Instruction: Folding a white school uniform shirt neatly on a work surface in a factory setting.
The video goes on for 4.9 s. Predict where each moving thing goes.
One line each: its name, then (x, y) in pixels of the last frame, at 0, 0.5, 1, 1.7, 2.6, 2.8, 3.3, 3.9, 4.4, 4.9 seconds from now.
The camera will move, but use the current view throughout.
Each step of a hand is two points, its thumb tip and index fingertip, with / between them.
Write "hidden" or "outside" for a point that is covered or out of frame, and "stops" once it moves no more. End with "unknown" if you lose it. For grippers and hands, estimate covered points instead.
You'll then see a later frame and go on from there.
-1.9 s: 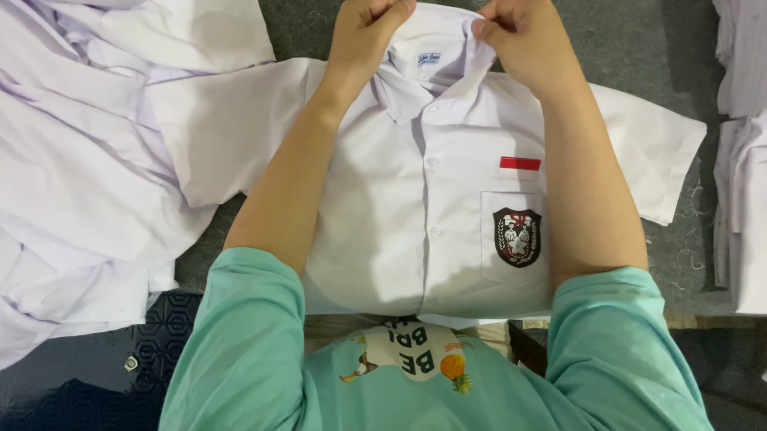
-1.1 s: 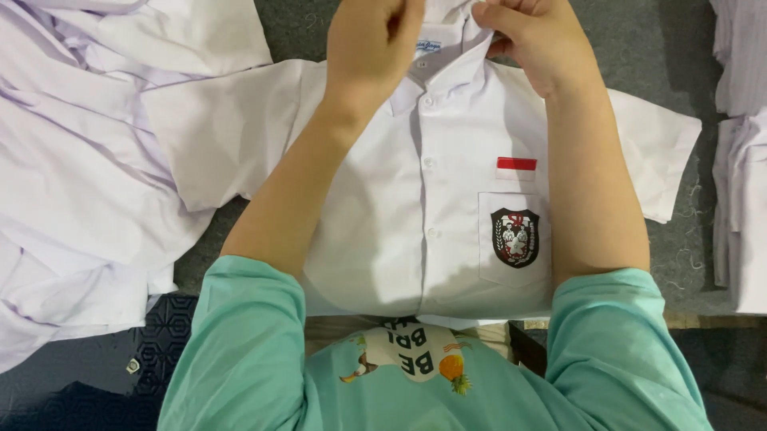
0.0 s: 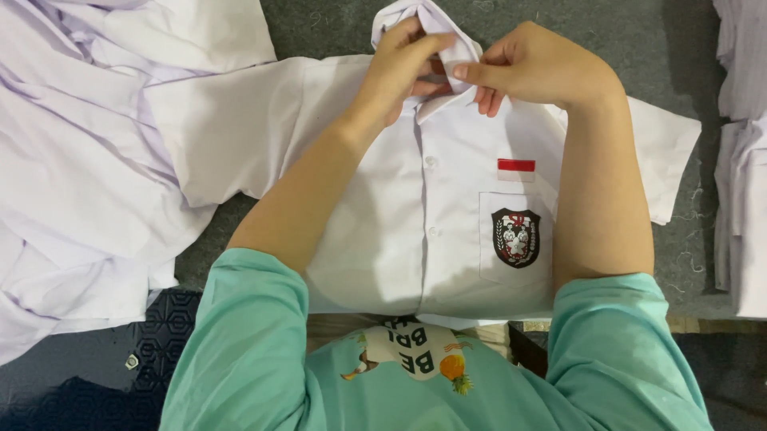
left hand: (449, 36)/(445, 37) (446, 41)/(445, 33) (440, 23)/(439, 19) (441, 22)/(422, 56) (454, 49)/(432, 57) (465, 60)/(435, 61) outside/(358, 22) (401, 13)/(373, 26) outside/(388, 23) (413, 29)/(418, 26)
right hand: (453, 71)/(481, 109) (472, 89)/(461, 89) (465, 80)/(455, 68) (451, 84)/(437, 56) (464, 31)/(473, 57) (460, 30)/(469, 49) (479, 23)/(478, 33) (483, 35)/(473, 35) (495, 2)/(507, 6) (467, 24)/(474, 23)

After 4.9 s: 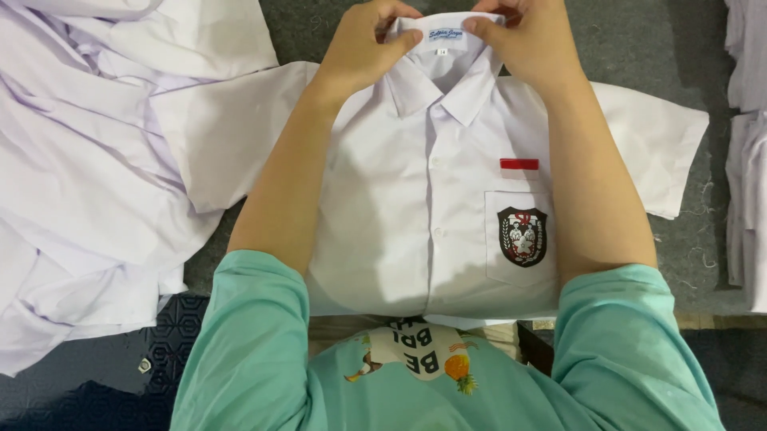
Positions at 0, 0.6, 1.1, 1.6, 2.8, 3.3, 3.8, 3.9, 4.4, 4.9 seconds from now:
left hand: (415, 30)/(420, 27) (413, 6)/(410, 12) (415, 43)/(431, 7) (425, 13)/(420, 46) (438, 39)/(412, 80) (431, 21)/(399, 66) (375, 15)/(384, 40) (377, 57)/(375, 78) (354, 47)/(334, 55) (423, 33)/(416, 5)
right hand: (469, 24)/(477, 22) (474, 12)/(485, 12) (471, 16)/(476, 26) (468, 2)/(471, 34) (417, 111)/(438, 123) (418, 117)/(446, 109) (517, 44)/(506, 43) (503, 67)/(491, 66) (536, 44)/(539, 53) (497, 15)/(527, 44)

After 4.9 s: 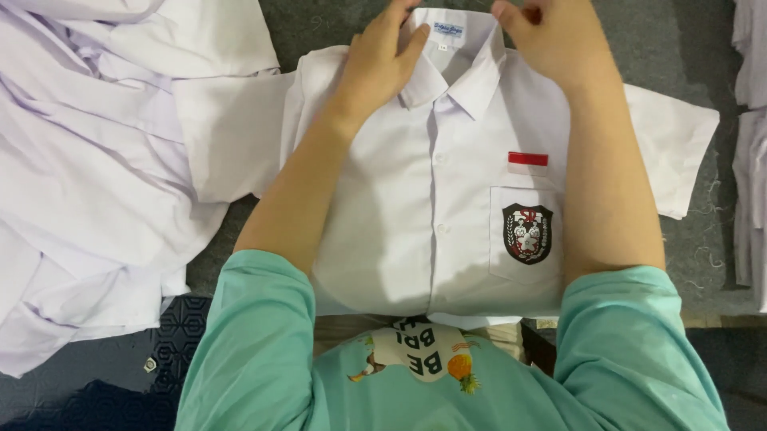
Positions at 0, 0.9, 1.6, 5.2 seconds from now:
left hand: (423, 28)/outside (419, 24)/(415, 17) (408, 42)/(403, 37) (469, 41)/(477, 36)
right hand: (498, 9)/(529, 38) (492, 31)/(504, 28) (469, 41)/(487, 28) (480, 99)/(460, 58)

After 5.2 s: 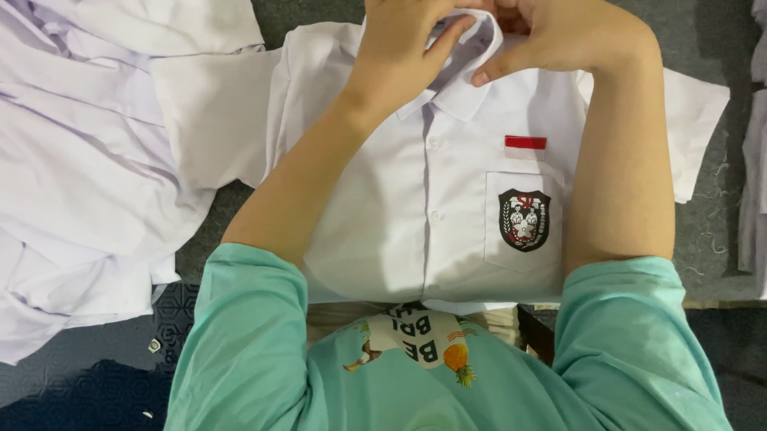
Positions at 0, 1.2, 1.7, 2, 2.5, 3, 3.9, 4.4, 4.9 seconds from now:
right hand: (480, 80)/(459, 35) (475, 32)/(490, 31) (470, 36)/(500, 31) (474, 23)/(515, 25) (491, 36)/(515, 55) (501, 3)/(515, 9) (425, 1)/(428, 17) (417, 13)/(438, 29) (426, 31)/(437, 37)

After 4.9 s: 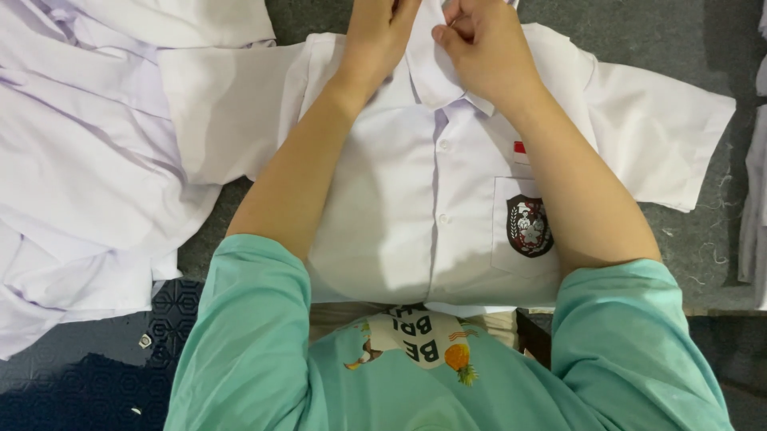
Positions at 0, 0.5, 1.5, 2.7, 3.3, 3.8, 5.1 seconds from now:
left hand: outside/(383, 8) outside/(373, 25) (411, 9)/outside (492, 28)/(512, 9) (486, 14)/(501, 15) (489, 14)/(498, 23) (484, 63)/(485, 63)
right hand: (441, 31)/(451, 36) (535, 8)/(538, 30) (536, 30)/(576, 34) (502, 70)/(528, 25) (490, 72)/(512, 74) (474, 73)/(512, 76) (501, 61)/(509, 49)

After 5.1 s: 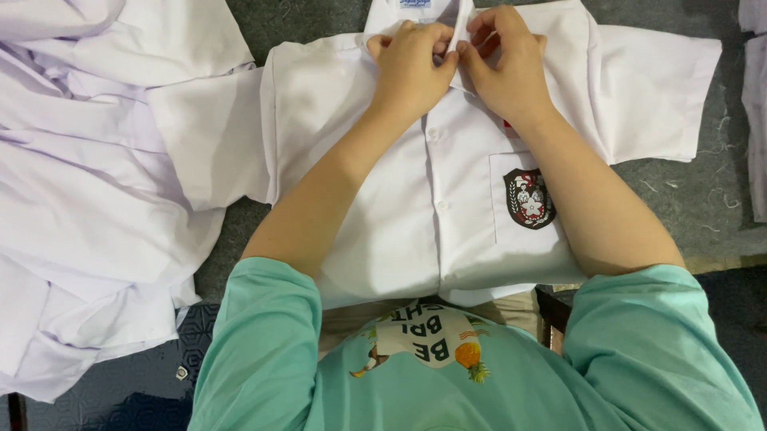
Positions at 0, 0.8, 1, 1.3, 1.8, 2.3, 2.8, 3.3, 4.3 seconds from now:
left hand: (453, 53)/(455, 53) (459, 33)/(443, 51) (453, 25)/(455, 36) (455, 24)/(456, 15) (368, 0)/(359, 18) outside/(330, 26) (401, 2)/outside (418, 38)/outside (416, 45)/outside
right hand: (468, 48)/(472, 35) (478, 26)/(487, 25) (471, 32)/(482, 22) (481, 25)/(492, 14) (516, 19)/(542, 19) (523, 1)/(553, 10) (474, 33)/(484, 0) (436, 57)/(451, 3) (443, 48)/outside

